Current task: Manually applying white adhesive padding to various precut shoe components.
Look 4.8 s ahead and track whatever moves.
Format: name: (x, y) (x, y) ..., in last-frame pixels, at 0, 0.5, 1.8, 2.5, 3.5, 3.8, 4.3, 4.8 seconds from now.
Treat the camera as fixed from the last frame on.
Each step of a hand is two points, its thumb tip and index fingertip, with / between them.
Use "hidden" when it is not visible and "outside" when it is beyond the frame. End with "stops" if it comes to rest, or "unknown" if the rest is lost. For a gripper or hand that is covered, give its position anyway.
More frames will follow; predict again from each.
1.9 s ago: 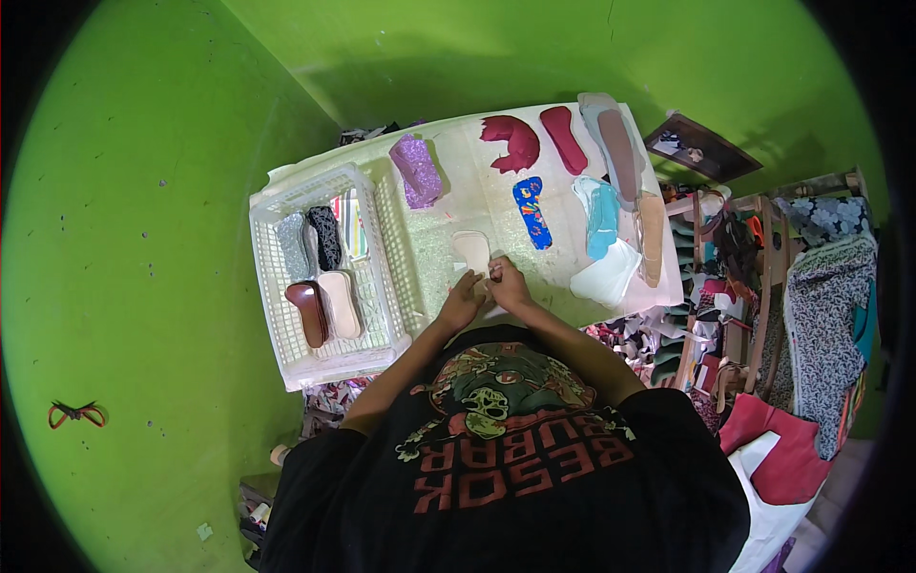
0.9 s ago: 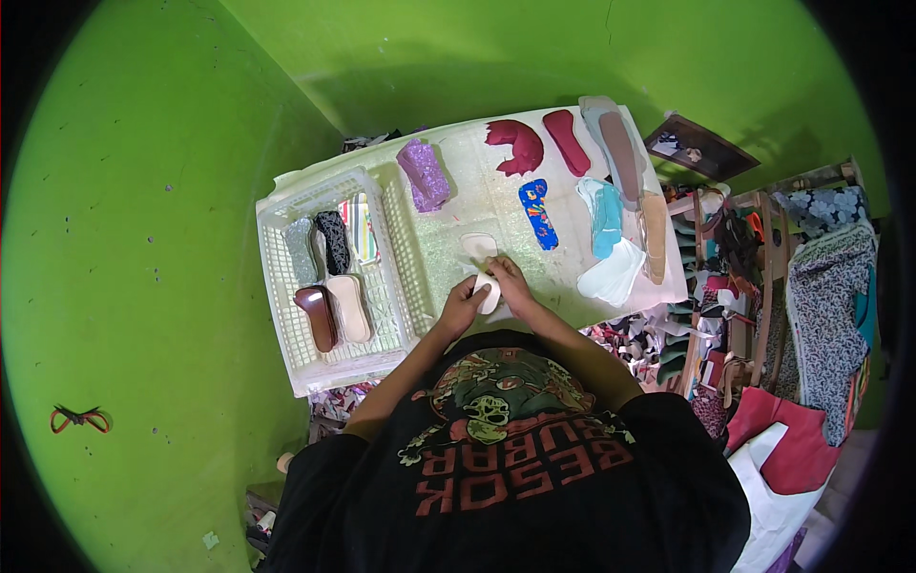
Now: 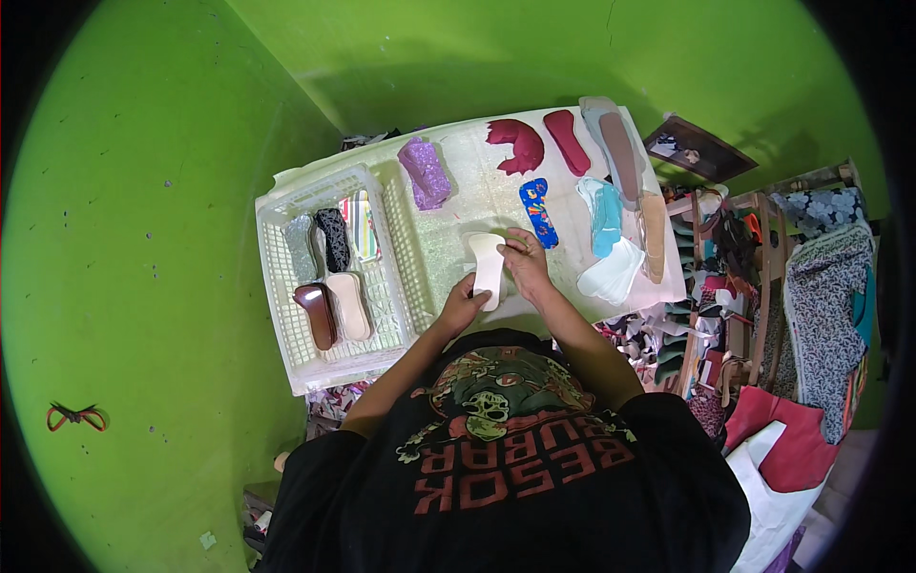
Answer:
cream insole piece: (488, 269) (486, 265) (453, 263) (377, 265) (358, 301) (355, 298) (349, 304) (349, 304)
left hand: (490, 292)/(492, 276) (488, 292)/(489, 284) (462, 300)/(464, 287) (391, 308)/(388, 295) (377, 336)/(376, 329) (379, 331)/(370, 316) (379, 324)/(377, 320) (389, 283)/(393, 279)
right hand: (499, 247)/(510, 227) (498, 245)/(497, 238) (461, 237)/(457, 232) (384, 231)/(383, 227) (357, 272)/(360, 266) (359, 279)/(358, 267) (359, 305)/(360, 296) (400, 256)/(402, 253)

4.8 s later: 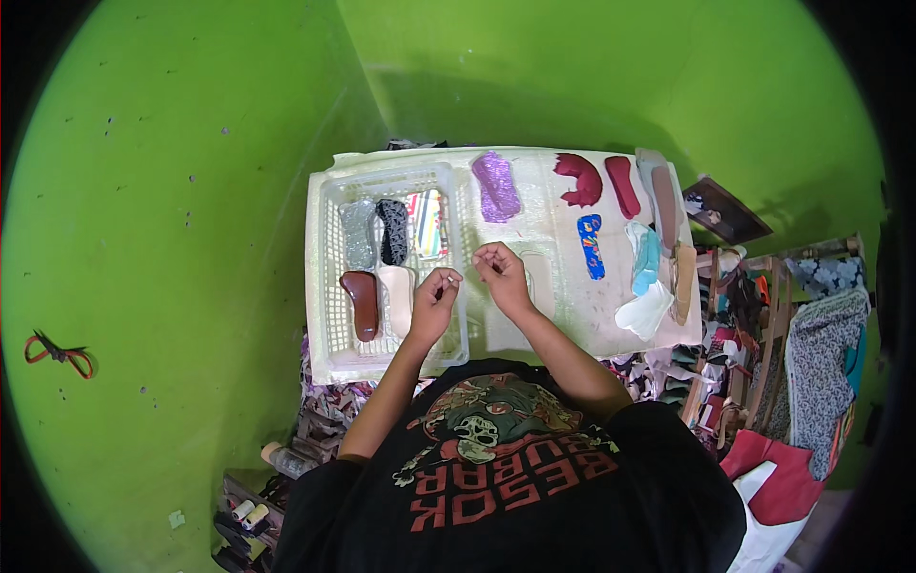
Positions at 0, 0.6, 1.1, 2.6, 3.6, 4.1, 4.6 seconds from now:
left hand: (457, 284)/(461, 280) (523, 303)/(525, 289) (534, 316)/(525, 294) (531, 322)/(531, 305) (526, 329)/(523, 299) (528, 324)/(525, 299) (531, 311)/(525, 296)
right hand: (474, 260)/(476, 257) (538, 279)/(540, 274) (540, 308)/(546, 288) (539, 299)/(544, 298) (539, 303)/(543, 293) (540, 301)/(543, 291) (542, 295)/(543, 294)

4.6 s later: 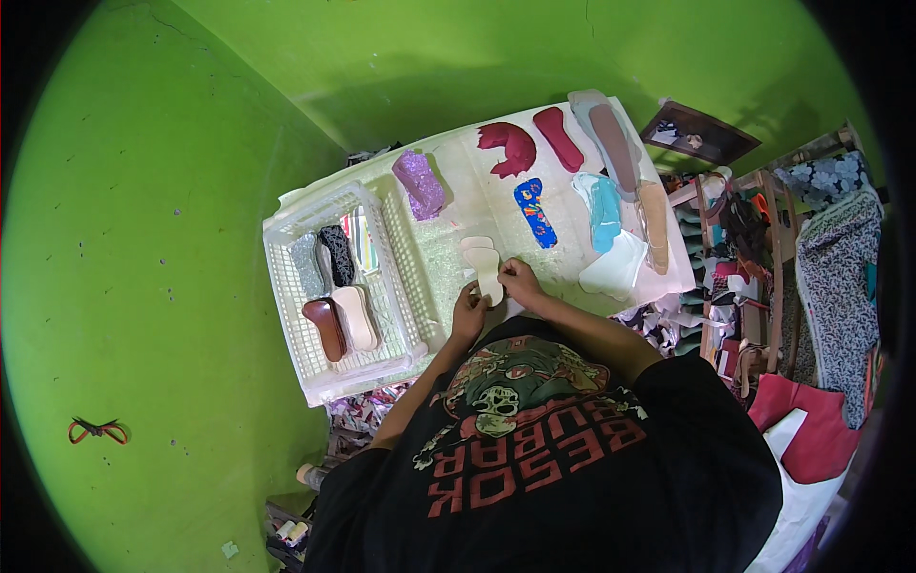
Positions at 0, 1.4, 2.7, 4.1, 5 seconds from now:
cream insole piece: (487, 274) (486, 268) (479, 280) (479, 273) (438, 282)
left hand: (487, 297)/(480, 282) (476, 283)/(476, 278) (468, 282)/(475, 281) (492, 283)/(476, 257) (448, 282)/(439, 270)
right hand: (498, 277)/(500, 275) (493, 276)/(488, 257) (487, 263)/(483, 268) (490, 253)/(490, 262) (489, 253)/(485, 245)

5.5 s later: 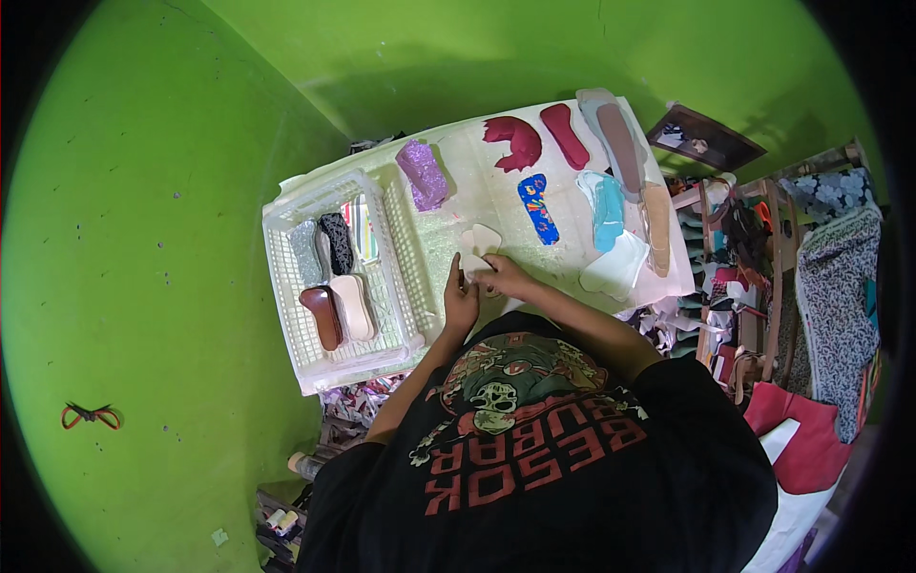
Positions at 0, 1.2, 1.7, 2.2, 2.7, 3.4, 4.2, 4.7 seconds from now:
cream insole piece: (474, 266) (416, 244) (354, 283) (366, 298) (362, 299) (353, 306) stops
left hand: (476, 282)/(458, 254) (420, 288)/(420, 288) (356, 315)/(358, 311) (371, 329)/(371, 327) (376, 329)/(374, 324) (374, 292)/(379, 299) (475, 279)/(465, 264) (488, 296)/(481, 273)
right hand: (473, 275)/(476, 274) (421, 216)/(421, 213) (352, 255)/(351, 249) (366, 271)/(365, 268) (366, 278)/(362, 267) (383, 275)/(383, 271) (493, 288)/(498, 265) (496, 260)/(501, 240)

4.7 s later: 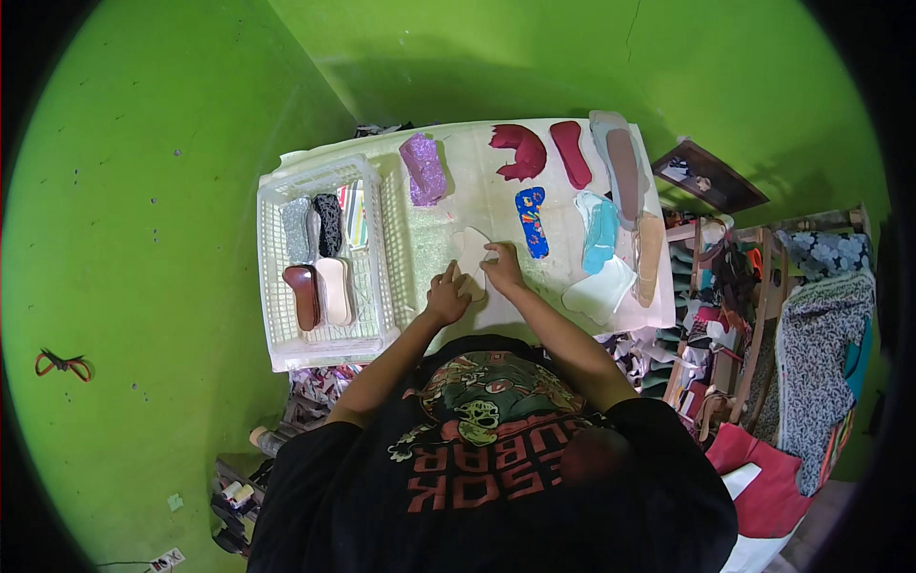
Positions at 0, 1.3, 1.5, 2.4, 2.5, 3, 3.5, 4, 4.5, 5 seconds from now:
cream insole piece: (474, 259) (471, 255) (464, 255) (469, 265) (473, 260) (478, 268) (478, 271) (439, 255) (347, 251) (338, 285)
left hand: (469, 299)/(465, 276) (467, 267)/(453, 244) (460, 262)/(445, 238) (470, 287)/(464, 267) (471, 291)/(468, 283) (472, 295)/(474, 300) (475, 302)/(478, 299) (437, 290)/(440, 280) (346, 285)/(355, 291) (344, 316)/(344, 328)
right hand: (482, 265)/(490, 246) (486, 258)/(488, 251) (479, 256)/(481, 247) (470, 251)/(467, 250) (478, 244)/(474, 243) (488, 241)/(484, 242) (494, 242)/(489, 241) (456, 221)/(453, 219) (358, 220)/(357, 217) (344, 253)/(345, 251)

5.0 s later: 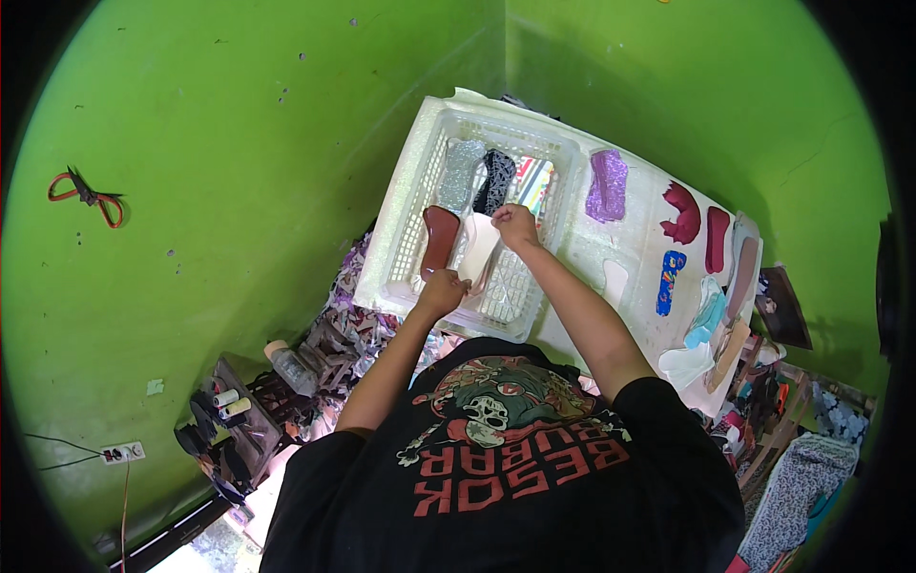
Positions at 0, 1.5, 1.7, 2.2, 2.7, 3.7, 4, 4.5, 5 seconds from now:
cream insole piece: (614, 284) (614, 284) (614, 284) (614, 284) (614, 284) (620, 298) (623, 298) (627, 299) (628, 315)
left hand: (470, 283)/(461, 293) (532, 268)/(539, 258) (560, 274)/(569, 269) (590, 316)/(593, 294) (587, 331)/(588, 302) (577, 342)/(587, 314) (589, 320)/(592, 308) (598, 310)/(590, 307) (600, 332)/(598, 324)
right hand: (494, 220)/(495, 218) (555, 251)/(557, 248) (586, 266)/(589, 265) (609, 302)/(610, 298) (600, 315)/(612, 299) (598, 310)/(604, 314) (604, 303)/(603, 308) stops

